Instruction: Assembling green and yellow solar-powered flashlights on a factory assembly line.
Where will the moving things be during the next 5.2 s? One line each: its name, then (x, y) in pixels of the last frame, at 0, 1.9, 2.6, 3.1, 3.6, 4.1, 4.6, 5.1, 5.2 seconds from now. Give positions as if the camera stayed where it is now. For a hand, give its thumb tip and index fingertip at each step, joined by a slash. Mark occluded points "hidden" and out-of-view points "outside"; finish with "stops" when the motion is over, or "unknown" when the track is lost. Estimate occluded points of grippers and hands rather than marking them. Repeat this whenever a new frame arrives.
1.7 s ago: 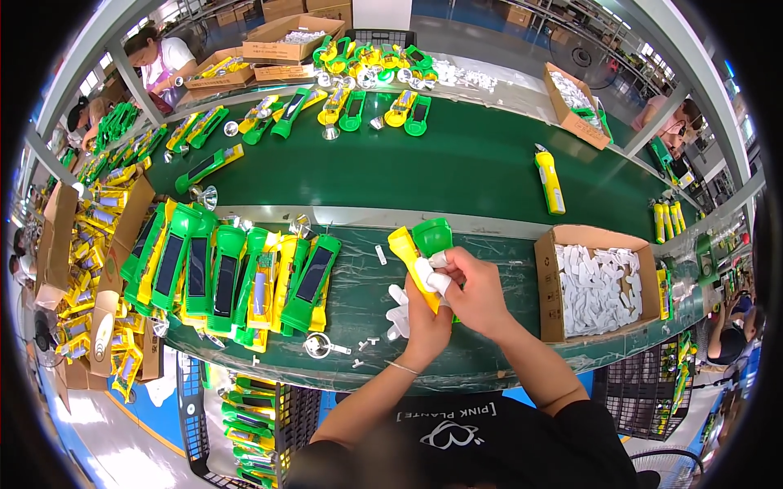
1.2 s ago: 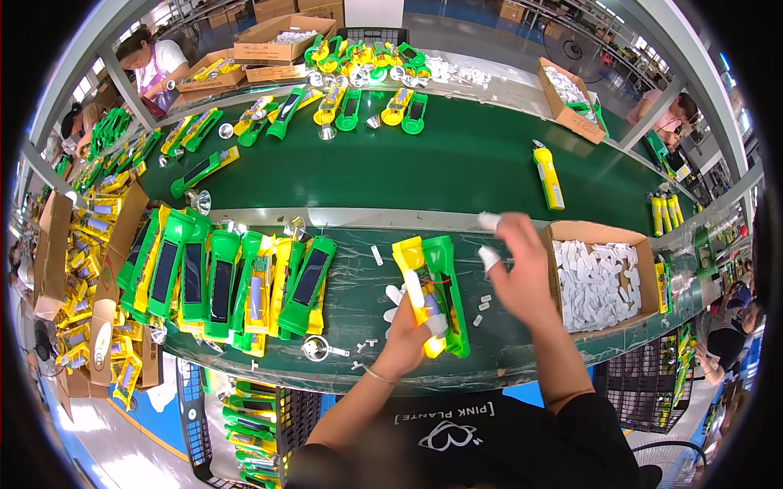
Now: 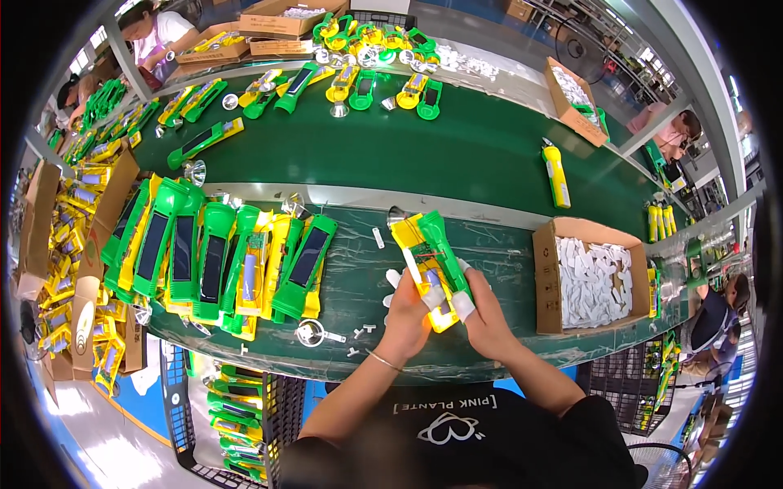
green and yellow solar flashlight: (432, 269) (390, 279) (429, 311) (444, 316) (445, 318) (445, 322) (448, 321) (473, 296) (484, 268)
left hand: (442, 288)/(437, 259) (420, 286)/(404, 267) (455, 331)/(451, 308) (468, 342)/(466, 310) (468, 345)/(467, 311) (466, 347)/(463, 318) (465, 348)/(464, 320) (487, 316)/(492, 292) (500, 285)/(500, 265)
right hand: (456, 298)/(456, 268) (438, 333)/(440, 313) (469, 323)/(469, 312) (461, 326)/(467, 314) (462, 326)/(469, 318) (464, 327)/(474, 303) (463, 320)/(454, 287) (486, 283)/(477, 252) (496, 249)/(487, 221)

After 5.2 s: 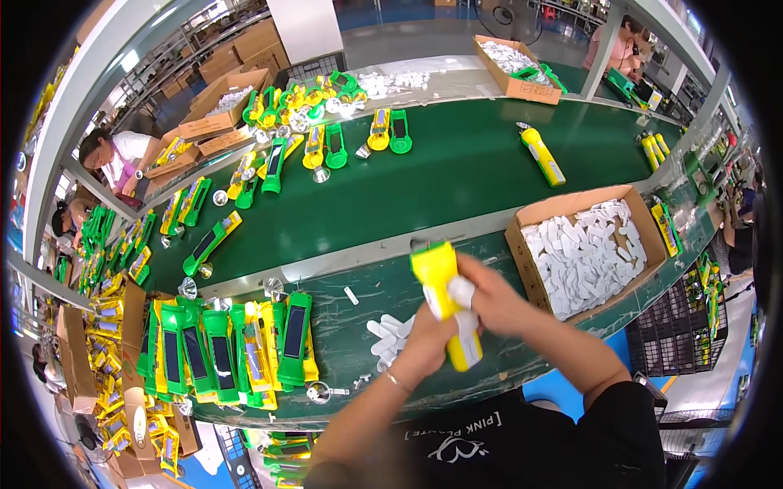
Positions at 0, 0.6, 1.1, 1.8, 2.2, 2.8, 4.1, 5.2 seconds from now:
green and yellow solar flashlight: (445, 302) (503, 161) (517, 156) stops
green and yellow solar flashlight: (389, 130) (389, 130) (395, 140) (402, 198) (363, 247) (393, 331) (340, 331) (328, 344)
left hand: (466, 314)/(466, 291) (361, 148)/(359, 144) (376, 164)/(377, 163) (392, 230)/(393, 228) (359, 240)/(381, 223) (396, 315)/(420, 300) (407, 343)/(385, 318) (411, 350)/(378, 321)
right hand: (450, 281)/(437, 253) (496, 142)/(501, 134) (424, 161)/(415, 155) (418, 230)/(416, 197) (394, 262)/(390, 225) (439, 317)/(436, 299) (390, 344)/(386, 334) (389, 329)/(384, 318)

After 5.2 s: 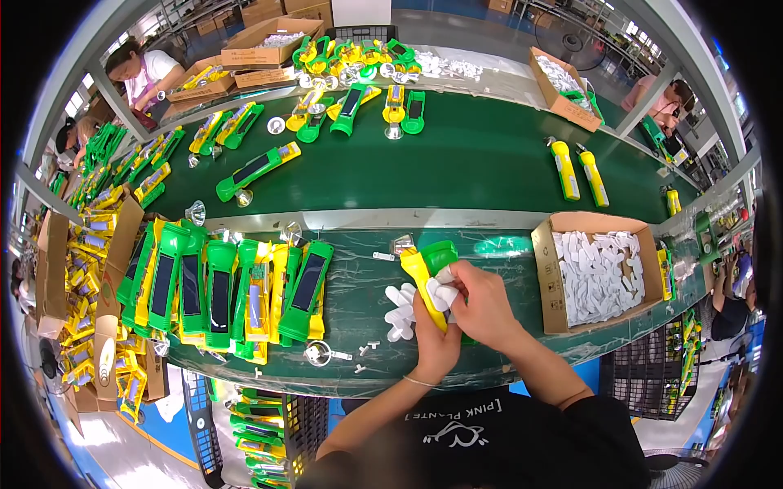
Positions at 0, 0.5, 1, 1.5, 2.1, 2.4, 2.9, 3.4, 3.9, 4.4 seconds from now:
green and yellow solar flashlight: (431, 281) (422, 284) (406, 269) (411, 278) (403, 286) (401, 299) (378, 305) (400, 325) (417, 336) (411, 339)
small white plastic switch button: (489, 305) (489, 305) (489, 305) (489, 305) (489, 305) (489, 305) (489, 305) (462, 312) (427, 332) hidden
left hand: (456, 316)/(432, 281) (455, 312)/(426, 284) (428, 289)/(416, 263) (426, 295)/(416, 273) (412, 300)/(408, 276) (428, 318)/(410, 290) (403, 306)/(394, 295) (420, 338)/(419, 315) (438, 360)/(440, 322) (433, 362)/(435, 332)
right hand: (450, 289)/(449, 277) (445, 292)/(442, 281) (441, 291)/(436, 255) (437, 298)/(433, 275) (425, 322)/(431, 289) (430, 337)/(430, 302) (422, 357)/(429, 341) (469, 315)/(464, 306) (436, 337)/(438, 327) (442, 338)/(443, 331)

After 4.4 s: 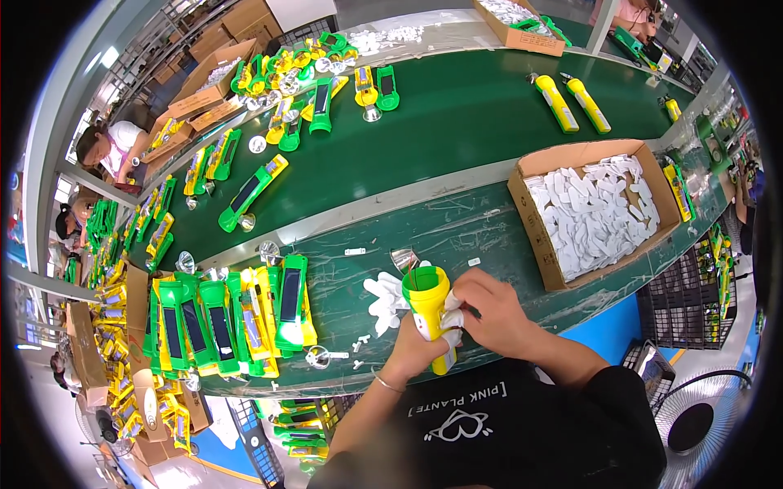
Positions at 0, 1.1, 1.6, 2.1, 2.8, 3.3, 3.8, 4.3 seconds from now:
green and yellow solar flashlight: (431, 315) (425, 321) (425, 274) (516, 117) (532, 117) stops
green and yellow solar flashlight: (376, 87) (376, 87) (376, 87) (376, 87) (384, 112) (410, 137) (341, 255) (357, 267)
left hand: (457, 334)/(454, 303) (449, 342)/(450, 315) (452, 286)/(449, 254) (371, 150)/(367, 147) (390, 116)/(378, 99) (349, 173)/(345, 153) (357, 253)/(378, 230) (352, 268)/(375, 246)
right hand: (459, 307)/(457, 300) (429, 317)/(414, 284) (431, 258)/(417, 229) (507, 97)/(511, 99) (409, 103)/(386, 89) (455, 150)/(430, 126) (393, 277)/(375, 237) (392, 271)/(398, 238)

